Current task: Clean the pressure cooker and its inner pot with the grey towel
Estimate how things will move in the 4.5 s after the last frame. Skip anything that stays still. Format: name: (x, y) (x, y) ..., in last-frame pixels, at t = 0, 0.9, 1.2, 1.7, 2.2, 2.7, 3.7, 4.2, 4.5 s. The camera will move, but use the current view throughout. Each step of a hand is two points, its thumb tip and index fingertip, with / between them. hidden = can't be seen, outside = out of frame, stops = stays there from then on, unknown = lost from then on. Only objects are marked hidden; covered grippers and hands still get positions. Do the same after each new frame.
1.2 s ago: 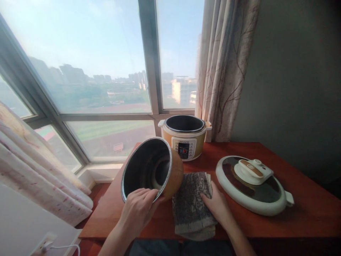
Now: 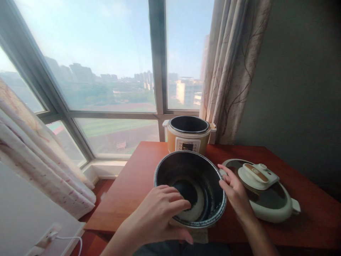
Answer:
gold inner pot with black interior: (190, 189) (188, 189) (190, 176) (194, 109) (190, 114) (188, 118) (189, 125) (189, 127) (189, 129)
gold and white pressure cooker body: (188, 137) (188, 137) (188, 137) (188, 137) (188, 137) (188, 137) (188, 144) (188, 149) (188, 152)
left hand: (196, 242)/(190, 213) (163, 172)/(153, 182) (155, 157)/(149, 167) (169, 93)/(163, 97) (174, 102)/(170, 104) (173, 113)/(171, 114) (170, 123)/(171, 123) (169, 127)/(170, 126) (169, 128)/(169, 127)
right hand: (217, 178)/(217, 165) (219, 179)/(215, 168) (225, 160)/(221, 151) (222, 94)/(221, 96) (210, 107)/(211, 106) (207, 113)/(207, 111) (208, 126)/(207, 126) (208, 129)/(208, 128) (209, 130)/(209, 130)

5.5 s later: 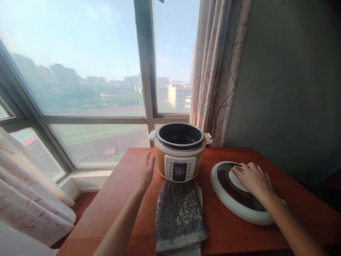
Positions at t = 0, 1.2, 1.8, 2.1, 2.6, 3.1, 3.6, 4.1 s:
white and brown pressure cooker lid: (245, 191) (249, 165) (182, 135) stops
right hand: (234, 169)/(240, 167) (247, 145)/(252, 143) (177, 120)/(184, 117) (170, 120)/(177, 117) (172, 121)/(179, 119) (172, 121)/(179, 119) (192, 122)/(193, 119) (206, 136)/(205, 138)

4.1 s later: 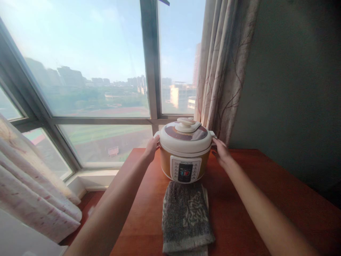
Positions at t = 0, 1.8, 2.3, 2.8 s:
gold and white pressure cooker body: (184, 161) (247, 174) stops
white and brown pressure cooker lid: (185, 135) (249, 144) stops
left hand: (160, 135)/(163, 135) (219, 146)/(216, 144) unknown
right hand: (212, 136)/(211, 138) (279, 144)/(270, 146) unknown

